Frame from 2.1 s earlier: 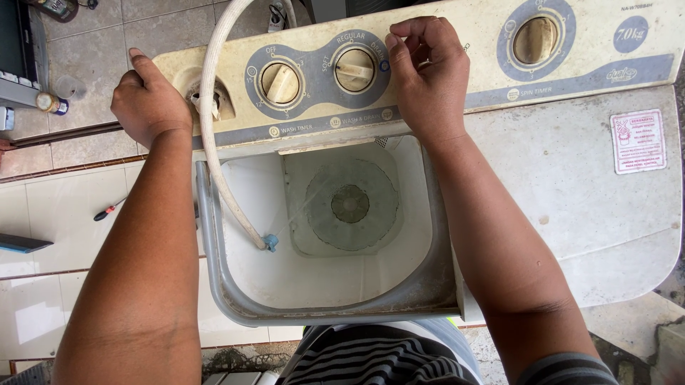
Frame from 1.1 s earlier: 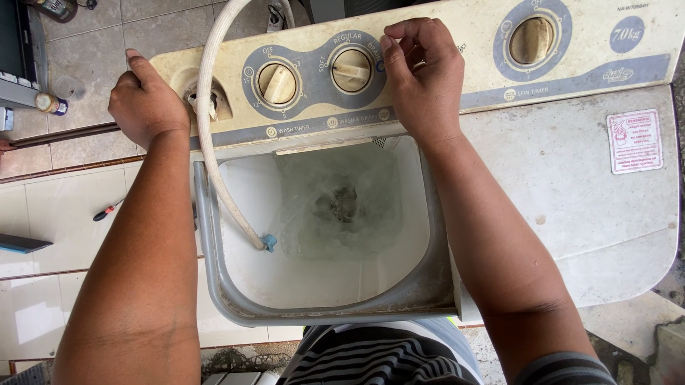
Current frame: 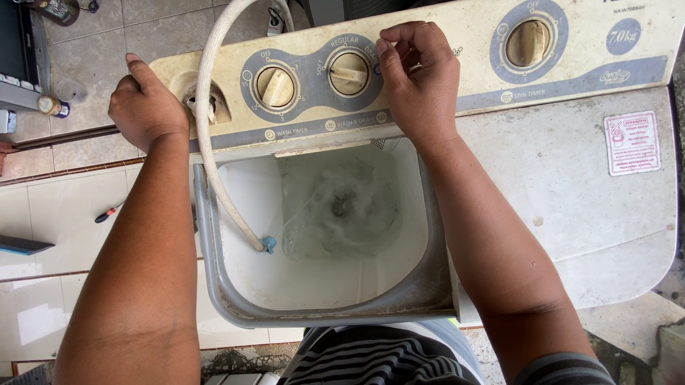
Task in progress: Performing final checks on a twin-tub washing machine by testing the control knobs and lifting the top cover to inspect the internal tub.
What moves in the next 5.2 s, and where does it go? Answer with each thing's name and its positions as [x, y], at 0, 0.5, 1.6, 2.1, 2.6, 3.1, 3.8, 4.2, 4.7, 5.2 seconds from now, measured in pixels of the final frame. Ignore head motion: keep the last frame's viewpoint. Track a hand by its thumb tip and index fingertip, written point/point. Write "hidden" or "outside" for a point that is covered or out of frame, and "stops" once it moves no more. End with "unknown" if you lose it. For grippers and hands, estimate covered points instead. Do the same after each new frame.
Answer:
right hand: [385, 45]/[383, 43] [384, 45]/[382, 43] [384, 44]/[382, 43] [383, 45]/[382, 43] [383, 46]/[381, 45] [383, 45]/[381, 45] [384, 45]/[383, 43] [384, 47]/[382, 44] [374, 52]/[374, 53] [375, 52]/[370, 51]

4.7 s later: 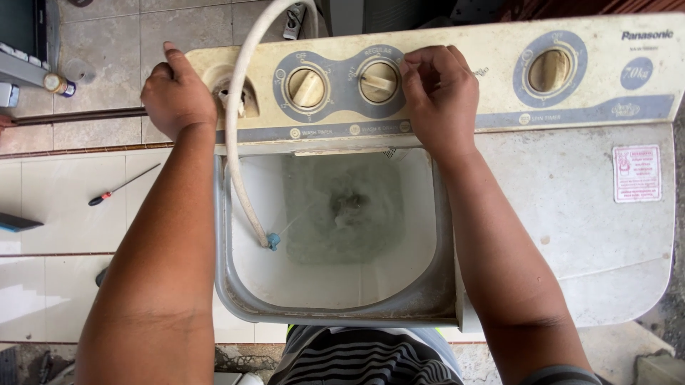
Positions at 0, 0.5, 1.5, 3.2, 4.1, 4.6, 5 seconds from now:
left hand: [165, 48]/[189, 75] [166, 49]/[195, 73] [201, 75]/[185, 44] [198, 80]/[181, 51] [189, 85]/[177, 56] [190, 55]/[186, 58] [185, 56]/[183, 57]
right hand: [408, 64]/[408, 65] [406, 65]/[402, 64] [364, 53]/[379, 80] [394, 59]/[403, 68] [374, 55]/[391, 70] [369, 63]/[385, 70] [371, 63]/[386, 69]

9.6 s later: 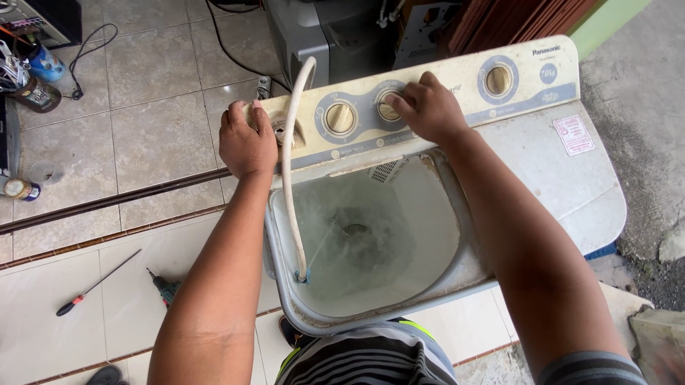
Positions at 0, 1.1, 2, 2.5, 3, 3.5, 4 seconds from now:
right hand: [390, 97]/[407, 107] [399, 120]/[408, 138] [405, 137]/[425, 111] [399, 139]/[423, 113] stops

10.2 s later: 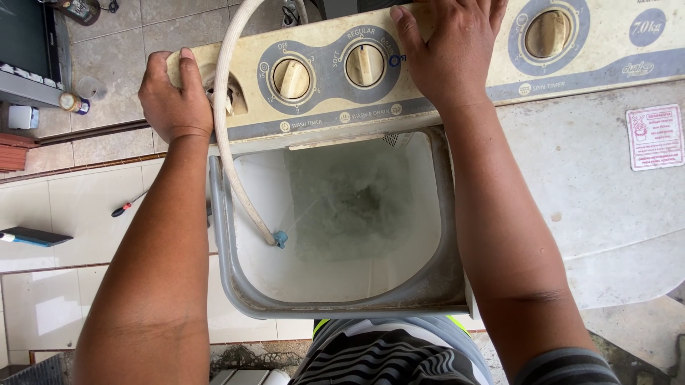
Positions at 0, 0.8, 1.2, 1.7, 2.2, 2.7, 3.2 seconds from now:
left hand: [183, 55]/[180, 61] [186, 55]/[183, 61] [187, 55]/[180, 58] [179, 55]/[169, 57] [185, 55]/[175, 57] [190, 56]/[184, 61] [199, 61]/[185, 62]
right hand: [396, 10]/[415, 8] [399, 15]/[418, 2] [401, 15]/[420, 2] [396, 18]/[417, 3] [399, 18]/[417, 6] [400, 16]/outside [295, 90]/[294, 67]

